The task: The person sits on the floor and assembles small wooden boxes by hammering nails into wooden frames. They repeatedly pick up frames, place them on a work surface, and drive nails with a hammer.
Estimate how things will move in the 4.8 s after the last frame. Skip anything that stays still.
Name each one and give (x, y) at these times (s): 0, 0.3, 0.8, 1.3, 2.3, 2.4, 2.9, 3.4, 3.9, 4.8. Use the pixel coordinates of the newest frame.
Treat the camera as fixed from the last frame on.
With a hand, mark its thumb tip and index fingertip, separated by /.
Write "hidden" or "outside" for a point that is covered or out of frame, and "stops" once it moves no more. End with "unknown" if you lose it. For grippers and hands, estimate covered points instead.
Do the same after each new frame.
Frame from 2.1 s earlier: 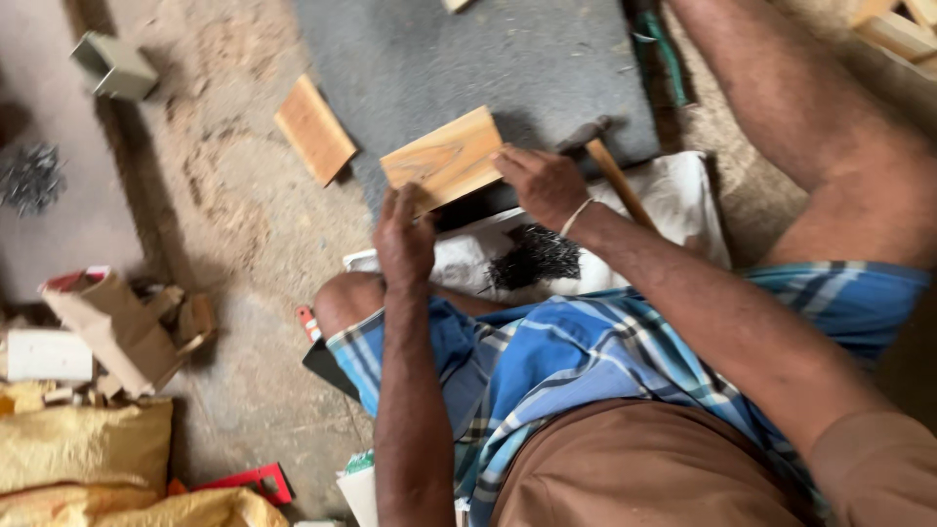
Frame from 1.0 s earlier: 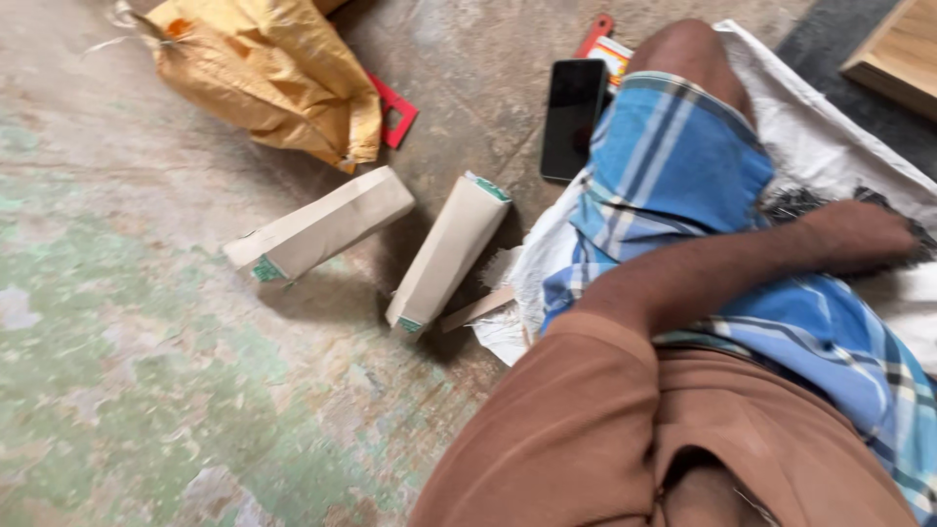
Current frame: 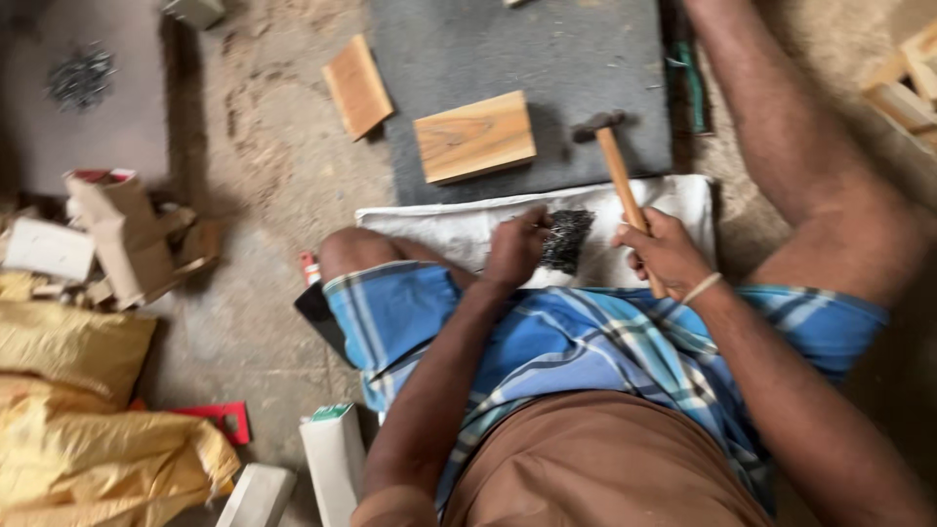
wooden-handled hammer: (622, 187) (624, 189) (601, 131) (777, 147) (629, 122) (600, 135) (614, 184) (610, 180) (609, 177) (592, 136)
left hand: (545, 229)/(547, 216) (508, 138)/(507, 117) (531, 115)/(526, 83) (555, 144)/(492, 64) (470, 185)/(470, 113) (471, 183)/(473, 114) (523, 194)/(490, 174) (545, 248)/(549, 244) (498, 143)/(502, 144) (530, 117)/(525, 90)
right hand: (618, 230)/(620, 229) (625, 230)/(617, 230) (621, 203)/(635, 194) (657, 183)/(667, 178) (628, 204)/(640, 198) (611, 193)/(628, 189) (619, 232)/(621, 250) (609, 226)/(615, 247) (599, 224)/(600, 240) (616, 195)/(638, 193)

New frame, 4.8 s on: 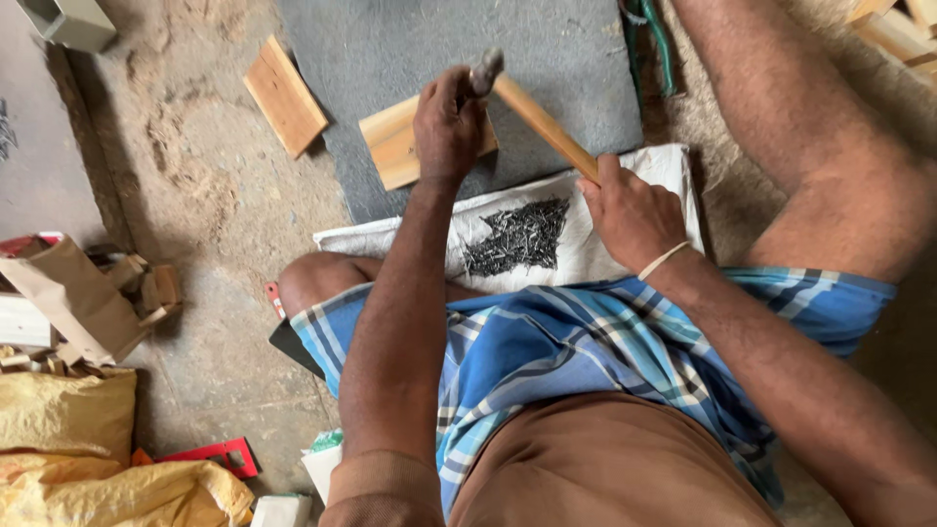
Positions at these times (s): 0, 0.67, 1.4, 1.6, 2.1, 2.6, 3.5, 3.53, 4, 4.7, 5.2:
small wooden box: (422, 136) (426, 130) (433, 130) (428, 130) (426, 115) (421, 117) (433, 115) (433, 113) (413, 99) (433, 127) (433, 127)
wooden-handled hammer: (546, 127) (565, 120) (559, 117) (619, 118) (577, 187) (565, 172) (544, 120) (570, 125) (590, 163) (577, 163) (578, 172)
left hand: (481, 99)/(469, 71) (484, 160)/(460, 72) (492, 148)/(476, 59) (495, 145)/(483, 88) (523, 236)/(532, 224) (450, 132)/(442, 104) (456, 168)/(402, 82) (457, 168)/(403, 83) (475, 148)/(399, 110) (517, 229)/(522, 217) (442, 151)/(445, 133)
right hand: (583, 183)/(607, 176) (590, 193)/(585, 195) (594, 181)/(618, 171) (630, 206)/(649, 204) (590, 229)/(596, 242) (585, 226)/(597, 239) (588, 202)/(607, 186) (593, 203)/(611, 183) (607, 222)/(621, 228) (588, 214)/(594, 225) (589, 207)/(581, 218)

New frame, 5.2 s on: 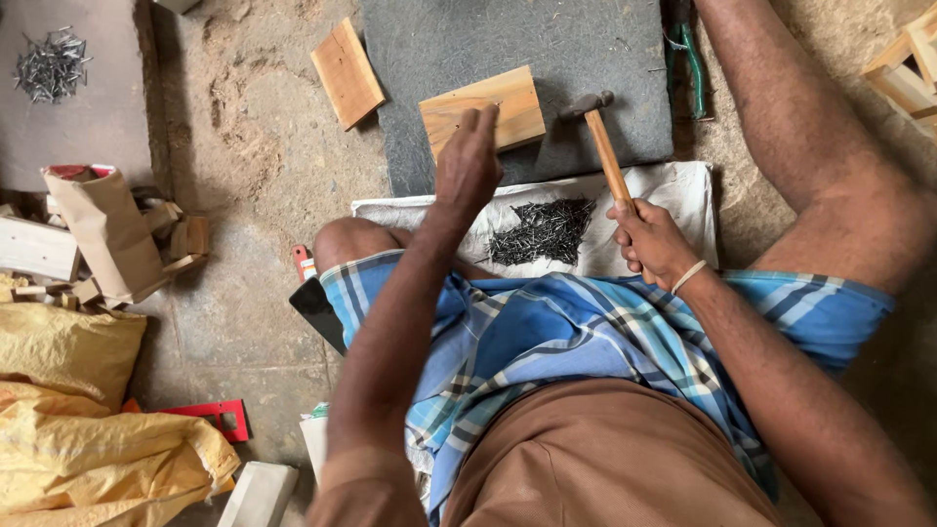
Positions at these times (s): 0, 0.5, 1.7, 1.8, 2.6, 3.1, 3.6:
small wooden box: (482, 114) (481, 116) (485, 117) (487, 120) (488, 102) (480, 100) (545, 139)
wooden-handled hammer: (612, 171) (599, 164) (566, 155) (580, 143) (641, 168) (637, 177) (630, 112)
left hand: (487, 138)/(493, 122) (503, 142)/(496, 114) (501, 162)/(466, 99) (501, 166)/(465, 102) (493, 131)/(464, 88) (473, 136)/(439, 98) (538, 169)/(528, 147)
right hand: (617, 208)/(608, 220) (613, 221)/(627, 211) (600, 224)/(617, 217) (608, 219)/(623, 213) (652, 230)/(664, 240) (634, 225)/(639, 243) (601, 233)/(601, 215)

